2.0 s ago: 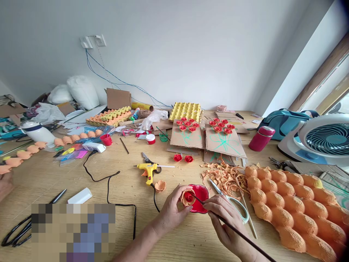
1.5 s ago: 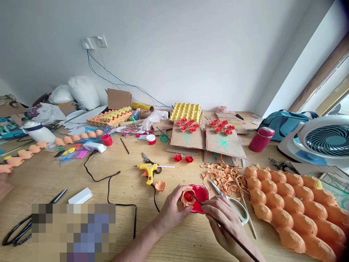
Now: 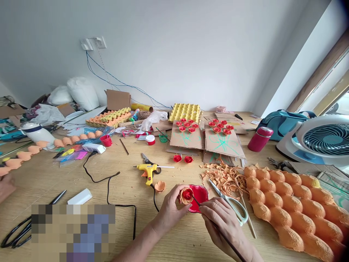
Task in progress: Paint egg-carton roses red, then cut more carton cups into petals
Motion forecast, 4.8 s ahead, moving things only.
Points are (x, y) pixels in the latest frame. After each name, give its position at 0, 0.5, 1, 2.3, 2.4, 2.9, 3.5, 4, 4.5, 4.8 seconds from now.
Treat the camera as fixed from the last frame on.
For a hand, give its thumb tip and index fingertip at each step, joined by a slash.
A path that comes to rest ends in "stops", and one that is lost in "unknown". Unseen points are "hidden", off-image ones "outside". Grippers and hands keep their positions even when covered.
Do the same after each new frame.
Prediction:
egg-carton rose, orange with red centre: (187, 196) (186, 195) (186, 195) (172, 199) (169, 200) (179, 193) (189, 207) (193, 210) (182, 203) (171, 193)
long dark paintbrush: (218, 229) (228, 226) (240, 226) (239, 214) (235, 208) (248, 194) (249, 197) (250, 201) (256, 198) (262, 196)
left hand: (189, 204)/(190, 189) (189, 204)/(189, 188) (190, 204)/(189, 188) (178, 207)/(172, 193) (176, 207)/(170, 193) (189, 200)/(182, 187) (196, 225)/(197, 199) (201, 230)/(201, 203) (188, 218)/(189, 196) (178, 201)/(177, 187)
right hand: (208, 215)/(198, 213) (213, 212)/(204, 210) (213, 209)/(208, 208) (217, 205)/(211, 199) (215, 206)/(210, 200) (233, 195)/(226, 193) (236, 196)/(230, 195) (234, 202)/(227, 201) (239, 198)/(233, 195) (244, 195)/(237, 192)

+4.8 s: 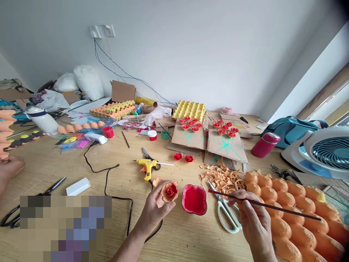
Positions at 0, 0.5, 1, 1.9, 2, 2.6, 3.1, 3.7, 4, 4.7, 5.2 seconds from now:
egg-carton rose, orange with red centre: (170, 191) (173, 191) (174, 191) (179, 196) (180, 196) (180, 199) stops
long dark paintbrush: (264, 205) (233, 210) (232, 210) (242, 227) (244, 229) (222, 235) (217, 233) stops
left hand: (176, 201)/(176, 186) (178, 198)/(176, 186) (177, 199)/(176, 186) (182, 204)/(180, 190) (183, 205)/(181, 190) (184, 206)/(183, 191) (185, 205)/(184, 193) stops
right hand: (244, 202)/(237, 198) (215, 210)/(211, 213) (215, 211)/(212, 215) (217, 214)/(210, 214) (217, 213)/(211, 214) (207, 222)/(199, 220) (207, 222)/(197, 220) (208, 224)/(196, 225) (208, 222)/(196, 222) stops

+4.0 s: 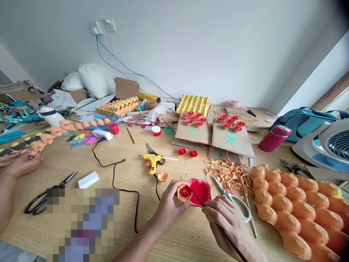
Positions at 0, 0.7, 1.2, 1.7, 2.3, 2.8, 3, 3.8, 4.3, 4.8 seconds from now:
long dark paintbrush: (218, 224) (220, 226) (219, 226) (223, 225) (224, 226) (247, 217) (244, 213) (225, 226) (241, 232) (236, 233)
left hand: (189, 200)/(188, 187) (189, 200)/(189, 188) (189, 199)/(188, 187) (190, 198)/(186, 186) (190, 198)/(183, 184) (189, 194)/(184, 182) (189, 196)/(185, 185) (189, 200)/(191, 188) (188, 206)/(195, 193) (190, 206)/(194, 193)
right hand: (212, 215)/(200, 214) (212, 215)/(200, 213) (213, 216)/(200, 214) (216, 217)/(205, 215) (215, 217)/(205, 215) (220, 208)/(215, 210) (219, 207)/(215, 210) (215, 216)/(204, 213) stops

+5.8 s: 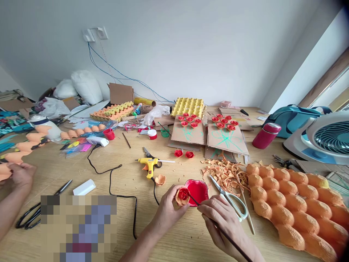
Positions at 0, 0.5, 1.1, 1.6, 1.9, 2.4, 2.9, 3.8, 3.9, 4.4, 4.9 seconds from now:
egg-carton rose, orange with red centre: (183, 196) (181, 195) (181, 195) (178, 191) (177, 189) (179, 190) (184, 195) stops
long dark paintbrush: (219, 227) (225, 229) (220, 228) (231, 212) (223, 205) (239, 204) (239, 226) (222, 227) (214, 227) stops
left hand: (190, 202)/(188, 192) (189, 201)/(186, 191) (188, 200)/(187, 191) (187, 198)/(181, 186) (186, 196)/(180, 183) (186, 197)/(182, 184) (192, 204)/(189, 190) stops
right hand: (209, 215)/(197, 212) (209, 215)/(199, 213) (208, 216)/(197, 212) (210, 206)/(208, 210) (209, 204)/(207, 210) (216, 205)/(213, 210) (214, 210)/(205, 206) (209, 218)/(199, 214) (207, 218)/(196, 215) stops

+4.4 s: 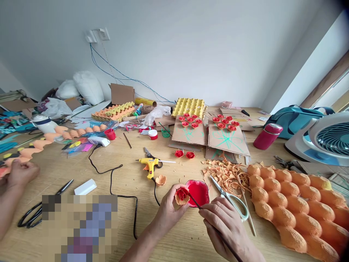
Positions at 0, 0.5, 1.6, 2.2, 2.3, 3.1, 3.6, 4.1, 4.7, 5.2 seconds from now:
long dark paintbrush: (214, 226) (214, 227) (225, 210) (229, 226) (225, 225) (219, 224) (222, 224) (220, 224) (208, 230) (209, 228)
right hand: (209, 220)/(197, 217) (208, 219)/(196, 215) (209, 205)/(207, 211) (213, 214)/(203, 210) (211, 215)/(200, 210) (211, 216)/(199, 214) (213, 217)/(202, 216) (212, 219)/(201, 216) (204, 220)/(193, 219) (205, 220)/(193, 220)

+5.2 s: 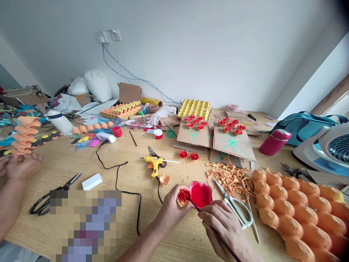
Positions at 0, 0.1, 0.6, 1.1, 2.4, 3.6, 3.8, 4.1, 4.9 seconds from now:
long dark paintbrush: (214, 230) (218, 230) (223, 228) (222, 226) (238, 208) (251, 235) (231, 233) (222, 233) (221, 233)
left hand: (188, 202)/(189, 194) (188, 202)/(189, 194) (190, 203)/(189, 194) (192, 203)/(188, 194) (190, 199)/(185, 186) (195, 204)/(190, 192) stops
right hand: (210, 222)/(198, 220) (211, 223)/(201, 221) (214, 218)/(202, 213) (213, 218)/(203, 213) (219, 206)/(216, 209) (221, 217)/(214, 216) (215, 219)/(205, 216) (212, 220)/(201, 218) (210, 220)/(200, 218)

